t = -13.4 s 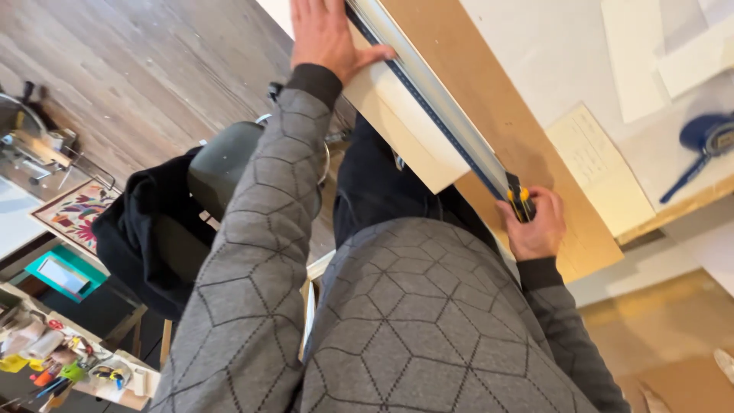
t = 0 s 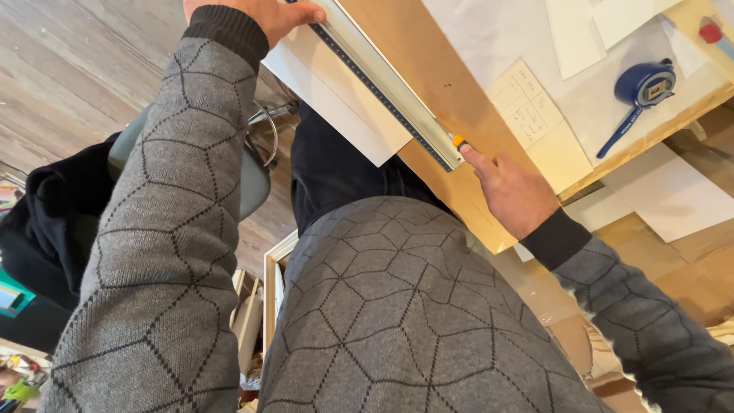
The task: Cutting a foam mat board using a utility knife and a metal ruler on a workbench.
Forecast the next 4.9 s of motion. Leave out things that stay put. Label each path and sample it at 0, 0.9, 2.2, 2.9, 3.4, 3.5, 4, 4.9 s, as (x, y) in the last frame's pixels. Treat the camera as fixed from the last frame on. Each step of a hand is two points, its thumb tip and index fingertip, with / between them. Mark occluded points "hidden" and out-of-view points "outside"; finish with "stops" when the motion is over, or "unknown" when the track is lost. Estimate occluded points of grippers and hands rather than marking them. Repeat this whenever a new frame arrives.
black and orange utility knife: (466, 150) (555, 193) (607, 205) stops
long metal ruler with blue scale: (353, 48) hidden outside (357, 46) (362, 46) (364, 47) (360, 46) (358, 45)
right hand: (481, 178)/(467, 150) (529, 193)/(564, 169) outside (471, 180)/(500, 170) (473, 175)/(500, 167) (473, 176)/(499, 168) (472, 173)/(499, 166) (467, 182)/(492, 173)

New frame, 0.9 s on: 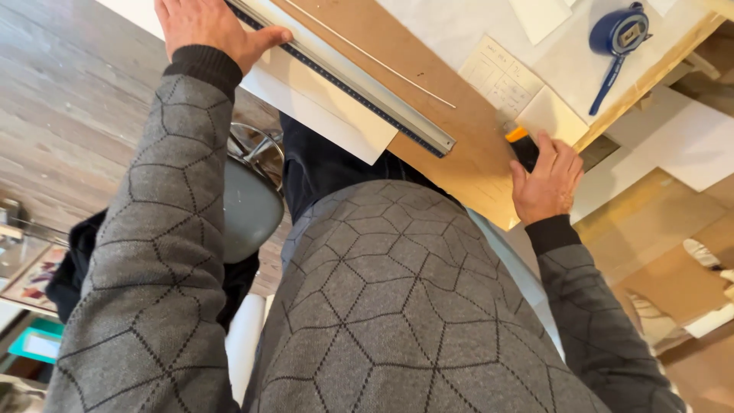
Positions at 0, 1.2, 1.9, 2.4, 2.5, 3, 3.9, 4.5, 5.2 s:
black and orange utility knife: (528, 153) (577, 150) stops
long metal ruler with blue scale: hidden (233, 7) (316, 59) (320, 59) (322, 59) (319, 59) stops
right hand: (514, 166)/(540, 132) outside (459, 168)/(485, 152) (460, 163)/(484, 149) (460, 163)/(484, 150) (459, 161)/(483, 148) (458, 171)/(480, 157) stops

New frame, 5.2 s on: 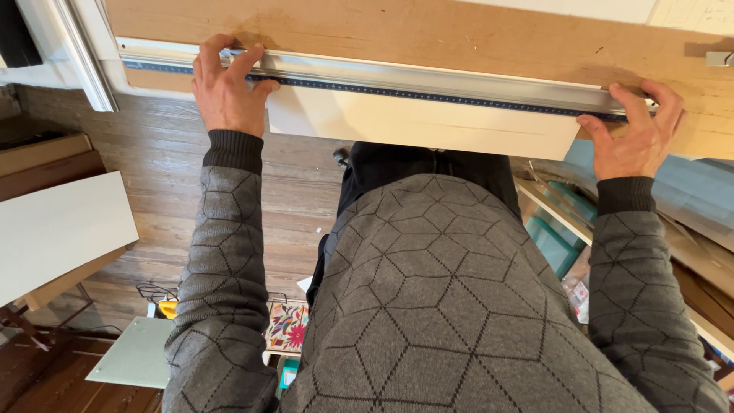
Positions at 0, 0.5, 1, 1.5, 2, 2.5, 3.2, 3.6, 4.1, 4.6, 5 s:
left hand: (275, 88)/(260, 52) (275, 88)/(259, 52) (275, 87)/(250, 49) (271, 92)/(252, 57) stops

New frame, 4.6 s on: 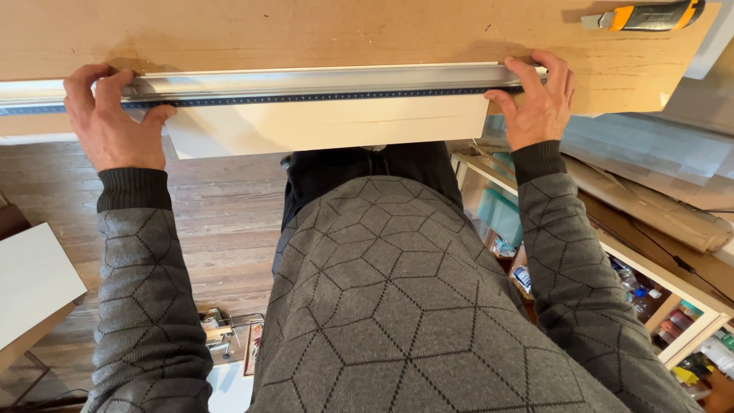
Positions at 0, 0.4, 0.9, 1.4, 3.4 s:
black and orange utility knife: (643, 17) (643, 17) (643, 17) (643, 17) (542, 36)
left hand: (167, 119)/(132, 91) (169, 119)/(133, 88) (170, 120)/(133, 83) (173, 115)/(129, 81) (244, 89)/(214, 98)
right hand: (490, 97)/(511, 68) (490, 98)/(511, 68) (492, 100)/(510, 73) (497, 103)/(513, 75) (519, 61)/(532, 11)

